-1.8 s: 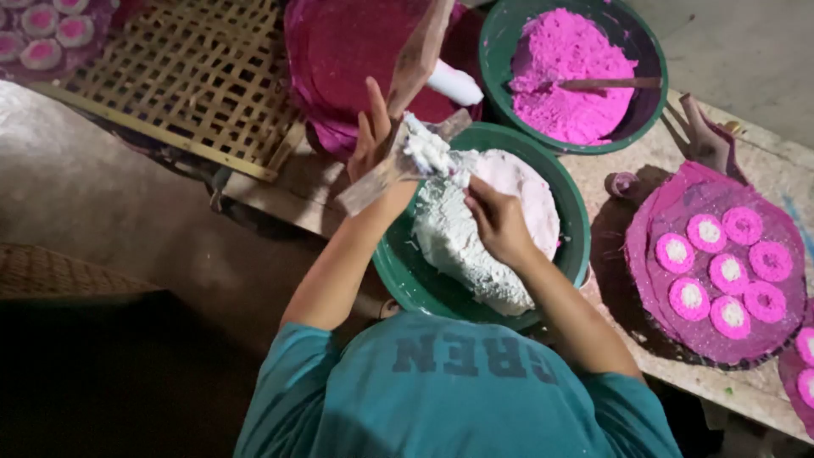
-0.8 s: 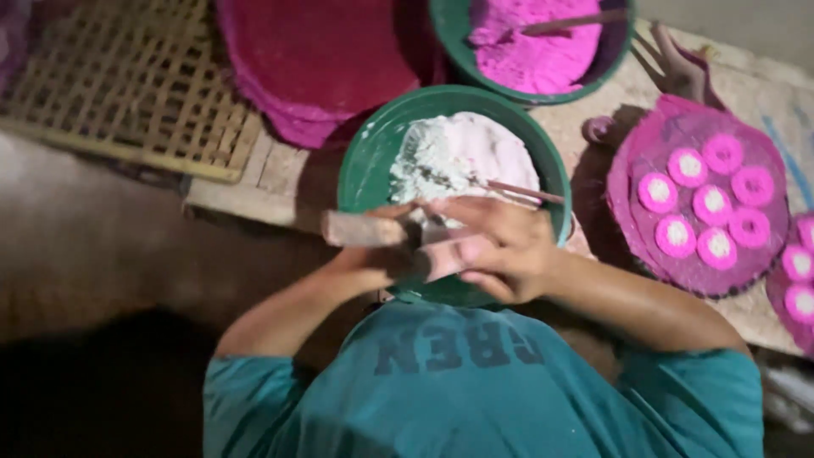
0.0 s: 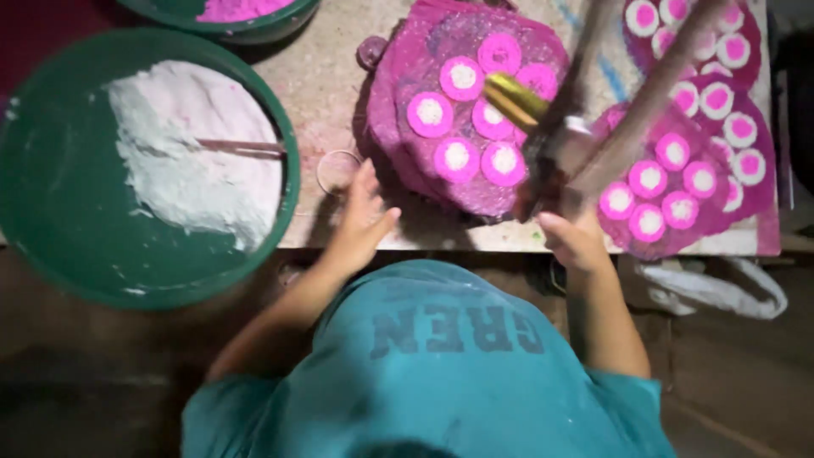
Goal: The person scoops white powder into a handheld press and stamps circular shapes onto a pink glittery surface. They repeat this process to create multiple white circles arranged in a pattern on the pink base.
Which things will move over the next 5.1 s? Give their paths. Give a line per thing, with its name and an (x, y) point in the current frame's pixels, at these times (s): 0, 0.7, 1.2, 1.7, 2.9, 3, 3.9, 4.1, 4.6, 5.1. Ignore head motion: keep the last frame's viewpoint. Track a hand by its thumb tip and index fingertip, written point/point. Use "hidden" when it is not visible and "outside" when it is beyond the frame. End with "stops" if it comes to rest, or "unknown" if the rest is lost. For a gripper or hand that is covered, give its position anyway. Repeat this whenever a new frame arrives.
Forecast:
wooden dough press with brass nozzle: (575, 137) (653, 90) (549, 69) (509, 85) (611, 49) (626, 42) outside outside outside outside
pink plastic sheet with eight pink dough rounds: (490, 114) (477, 122) (501, 93) stops
round tray stacked with pink sheets: (468, 117) (467, 126) (478, 110) (478, 110) (478, 110) (478, 110) (478, 110) (478, 110) (442, 119) (433, 123)
left hand: (399, 213)/(369, 160) (370, 82)/(370, 68) (412, 56)/(452, 49) (392, 65)/(416, 73) (454, 27)/(482, 42) (457, 20)/(485, 36) unknown
right hand: (539, 223)/(534, 182) (611, 180)/(587, 162) (566, 136)/(550, 186) (528, 141)/(530, 175) (585, 123)/(576, 148) (593, 118)/(580, 151) (572, 70)/(561, 82) (556, 20)/(576, 17) (523, 35)/(544, 15) (537, 31)/(540, 17)

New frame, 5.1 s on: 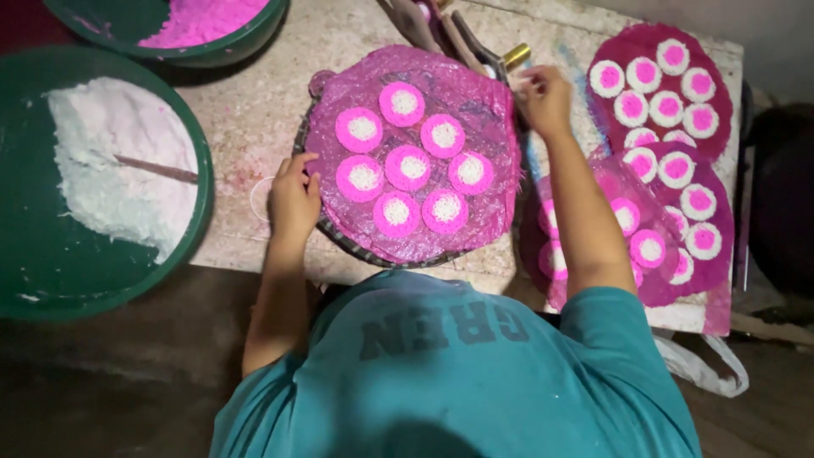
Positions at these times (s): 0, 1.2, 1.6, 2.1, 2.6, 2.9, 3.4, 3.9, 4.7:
wooden dough press with brass nozzle: (483, 57) (483, 57) (483, 57) (483, 57) (490, 64) (544, 55) (512, 132) (482, 140) outside
pink plastic sheet with eight pink dough rounds: (410, 165) (608, 171) (708, 157) (665, 150) (620, 145) stops
round tray stacked with pink sheets: (407, 163) (391, 172) (391, 172) (435, 163) (430, 154) (430, 154) (438, 163) (436, 152) (426, 153)
thin white ring mold: (265, 201) (265, 201) (265, 201) (265, 201) (265, 201) (307, 197) (402, 179) stops
left hand: (318, 176)/(316, 155) (464, 121)/(488, 84) (588, 102)/(607, 87) (376, 157)/(370, 136) (295, 207)/(276, 201) (294, 202)/(285, 199) (384, 162)/(368, 155) (353, 139)/(337, 127) (272, 285)/(287, 251)
right hand: (520, 86)/(524, 73) (660, 125)/(664, 119) (743, 130)/(744, 129) (584, 111)/(593, 88) (527, 93)/(545, 71) (580, 104)/(589, 82) (565, 199)/(571, 168) (548, 191)/(552, 162) (330, 334)/(352, 314)

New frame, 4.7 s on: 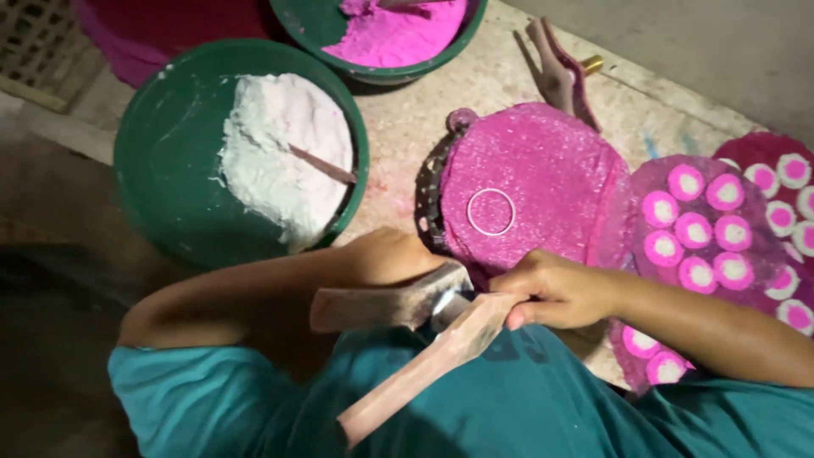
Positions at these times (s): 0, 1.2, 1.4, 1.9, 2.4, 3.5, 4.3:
wooden dough press with brass nozzle: (445, 312) (237, 184) (145, 209) (66, 172) (82, 138) (236, 158) (187, 137)
wooden dough spatula: (322, 165) (322, 165) (322, 165) (299, 144) hidden (269, 158) (282, 139)
left hand: (432, 270)/(448, 243) (283, 200)/(261, 184) (212, 226)/(205, 223) (151, 191)/(109, 172) (168, 148)/(126, 129) (282, 174)/(279, 145) (258, 153)/(242, 111)
right hand: (514, 324)/(514, 314) (428, 156)/(403, 142) (353, 122)/(311, 99) (312, 151)/(301, 130) (314, 95)/(295, 73) (295, 166)/(268, 144) (348, 147)/(337, 129)

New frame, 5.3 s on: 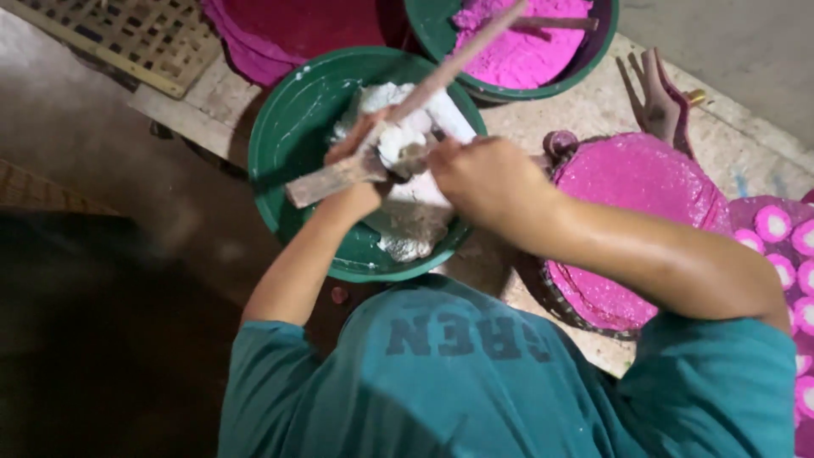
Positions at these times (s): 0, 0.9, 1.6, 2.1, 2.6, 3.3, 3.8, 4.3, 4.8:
wooden dough press with brass nozzle: (388, 153) (360, 105) (422, 152) (560, 280) (712, 293) (371, 195) (348, 159) (529, 224) (638, 247)
left hand: (402, 157)/(388, 108) (378, 95)/(328, 56) (412, 195)/(425, 189) (536, 278)/(539, 252) (654, 302)/(683, 272) (297, 105)/(320, 103) unknown
right hand: (458, 172)/(446, 157) (439, 179)/(433, 151) (497, 141)/(503, 78) (618, 329)/(686, 313) outside/(778, 286) (408, 255)/(408, 186) (367, 207)/(369, 190) (607, 258)/(558, 260) (690, 271)/(652, 305)

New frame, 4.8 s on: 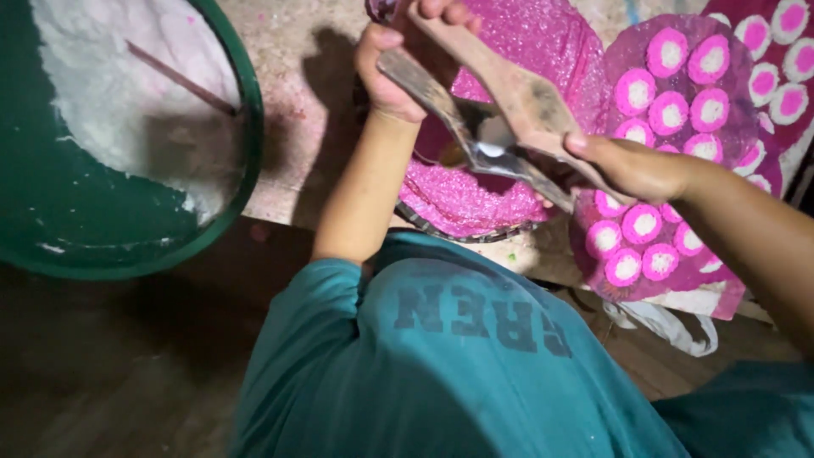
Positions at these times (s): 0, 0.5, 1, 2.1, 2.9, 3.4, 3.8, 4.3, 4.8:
wooden dough press with brass nozzle: (509, 125) (484, 119) (485, 89) (669, 103) (623, 88) (502, 77) (460, 71) (474, 40) (515, 71)
thin white ring mold: (450, 133) (450, 133) (450, 133) (457, 60) (450, 74) (453, 93) stops
left hand: (384, 32)/(417, 3) (367, 25)/(392, 24) outside (450, 110)/(434, 4) (442, 114)/(447, 95) outside outside outside (416, 21)/(424, 7)
right hand: (571, 138)/(545, 181) (540, 129)/(525, 172) (526, 115)/(513, 116) (731, 172)/(613, 143) (682, 149)/(585, 135) (558, 79)/(533, 132) (512, 77)/(514, 118) (516, 58)/(520, 72) (575, 88)/(564, 113)

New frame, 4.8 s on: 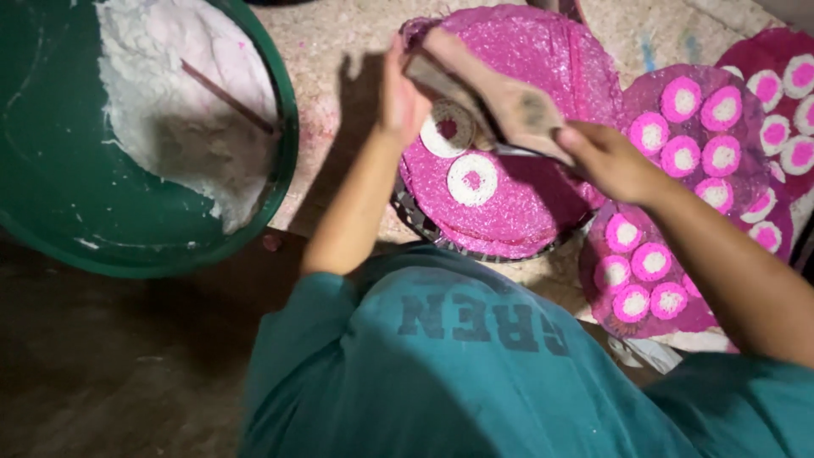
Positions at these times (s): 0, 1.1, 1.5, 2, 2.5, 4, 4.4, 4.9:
wooden dough press with brass nozzle: (511, 114) (651, 177) (623, 152) (503, 134) (463, 107) (588, 138) (606, 156) (614, 165)
thin white ring mold: (448, 129) (448, 129) (465, 120) (457, 125) (449, 129) (445, 125) (446, 125) (453, 115)
left hand: (422, 65)/(431, 54) (419, 113)/(414, 73) (442, 150)/(454, 142) (433, 31)/(456, 23) (368, 23)/(381, 41) (437, 157)/(441, 81) (437, 159)/(441, 85) (445, 147)/(446, 73)
right hand: (567, 133)/(560, 156) (678, 230)/(610, 212) (655, 205)/(584, 194) (553, 144)/(530, 183) (504, 114)/(519, 149) (621, 177)/(574, 193) (630, 196)/(582, 201) (634, 209)/(582, 213)

